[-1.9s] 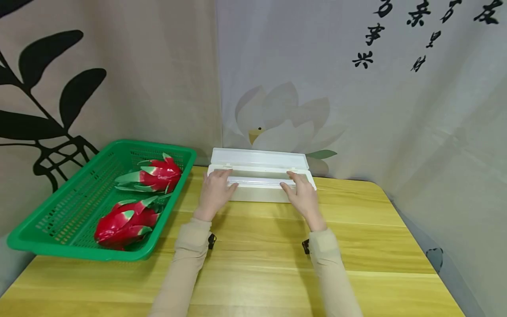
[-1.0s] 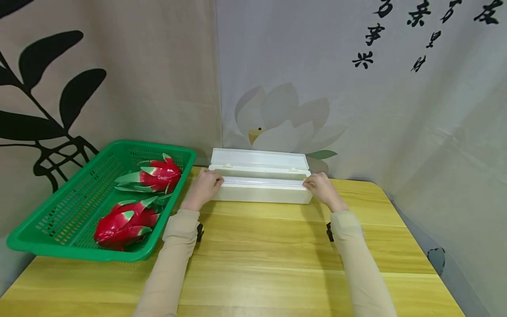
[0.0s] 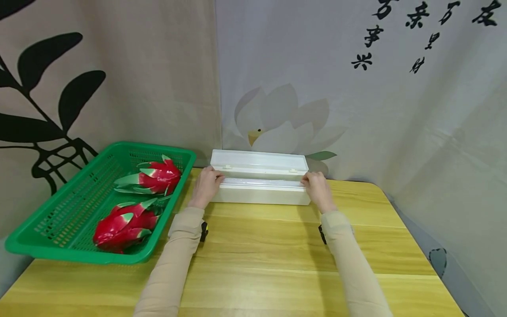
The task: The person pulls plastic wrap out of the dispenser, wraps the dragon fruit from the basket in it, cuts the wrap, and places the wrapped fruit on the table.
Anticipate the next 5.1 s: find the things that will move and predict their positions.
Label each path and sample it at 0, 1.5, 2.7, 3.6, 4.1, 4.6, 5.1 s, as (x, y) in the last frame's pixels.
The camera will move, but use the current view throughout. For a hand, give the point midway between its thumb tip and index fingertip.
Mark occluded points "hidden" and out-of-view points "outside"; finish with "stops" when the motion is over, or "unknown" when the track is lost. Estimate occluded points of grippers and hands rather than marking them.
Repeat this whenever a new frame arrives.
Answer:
clear plastic wrap sheet: (262, 182) (263, 177) (263, 172) (264, 167) (265, 165) (265, 162) (266, 160)
left hand: (220, 177) (220, 163) (219, 156) (219, 148) (220, 144) (219, 140) (218, 137)
right hand: (297, 181) (300, 168) (303, 162) (307, 154) (310, 151) (311, 147) (313, 143)

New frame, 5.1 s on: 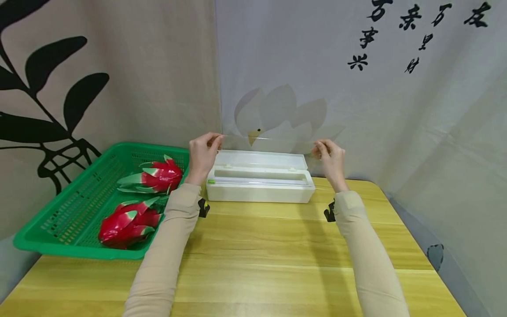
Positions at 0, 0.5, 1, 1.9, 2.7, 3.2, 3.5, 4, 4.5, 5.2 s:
clear plastic wrap sheet: (265, 158) (265, 157) (266, 154) (267, 151) (268, 147) (269, 145) (269, 143) (269, 141) (269, 139) (270, 136)
left hand: (219, 137) (218, 132) (219, 128) (218, 122) (219, 117) (218, 113) (218, 111) (218, 107) (217, 104) (217, 98)
right hand: (310, 142) (313, 139) (315, 136) (319, 129) (323, 124) (325, 121) (326, 119) (329, 115) (331, 111) (335, 105)

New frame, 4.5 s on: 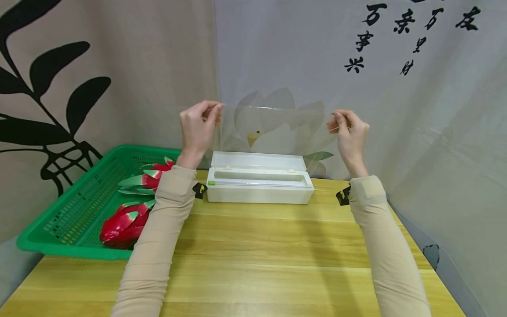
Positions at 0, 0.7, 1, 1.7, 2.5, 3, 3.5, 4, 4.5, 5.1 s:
clear plastic wrap sheet: (269, 140) (269, 137) (269, 135) (270, 131) (272, 131) (275, 146) (277, 172) (275, 195) (271, 220) (267, 239)
left hand: (218, 106) (217, 100) (217, 96) (214, 90) (216, 95) (212, 118) (205, 161) (200, 208) (201, 249) (203, 288)
right hand: (328, 112) (332, 106) (334, 104) (337, 98) (346, 103) (357, 133) (365, 166) (363, 209) (352, 254) (330, 278)

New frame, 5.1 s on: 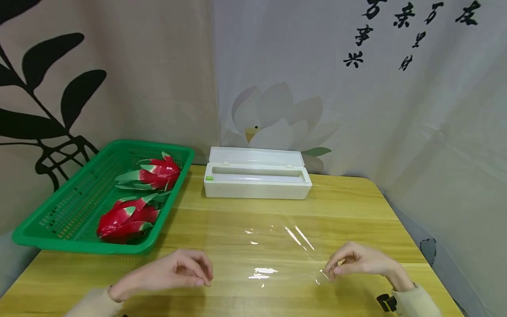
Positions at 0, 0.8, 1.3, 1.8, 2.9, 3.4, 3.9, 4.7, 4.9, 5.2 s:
clear plastic wrap sheet: (265, 234) (261, 240) stops
left hand: (201, 282) (203, 302) (207, 304) (208, 311) (214, 309) (214, 310) (207, 306) (155, 203) (149, 208) (147, 213)
right hand: (327, 273) (315, 289) (314, 293) (321, 299) (317, 275) (305, 281) stops

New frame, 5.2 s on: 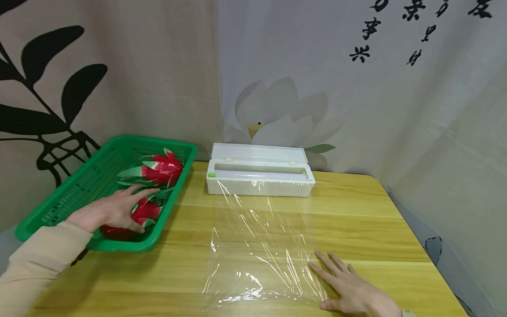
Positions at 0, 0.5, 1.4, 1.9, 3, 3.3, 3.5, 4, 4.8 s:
red dragon fruit with green tips: (131, 218) (131, 218) (125, 201) (140, 189) (171, 186) (188, 185) (205, 194) (239, 215) (265, 234)
left hand: (149, 210) (149, 212) (139, 194) (152, 188) (183, 190) (196, 193) (212, 203) (245, 226) (269, 245)

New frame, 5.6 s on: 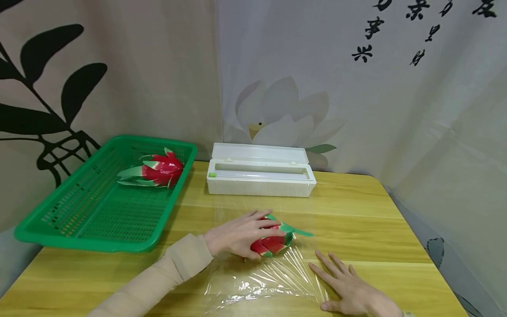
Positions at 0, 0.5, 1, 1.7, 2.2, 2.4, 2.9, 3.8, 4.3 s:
clear plastic wrap sheet: (265, 244) (265, 244) (265, 244) (265, 246) (265, 246) (264, 245) (265, 237) (266, 227) (266, 223)
left hand: (269, 247) (255, 249) (227, 274) (208, 307) (210, 299) (211, 295) (211, 274) (222, 234) (234, 226)

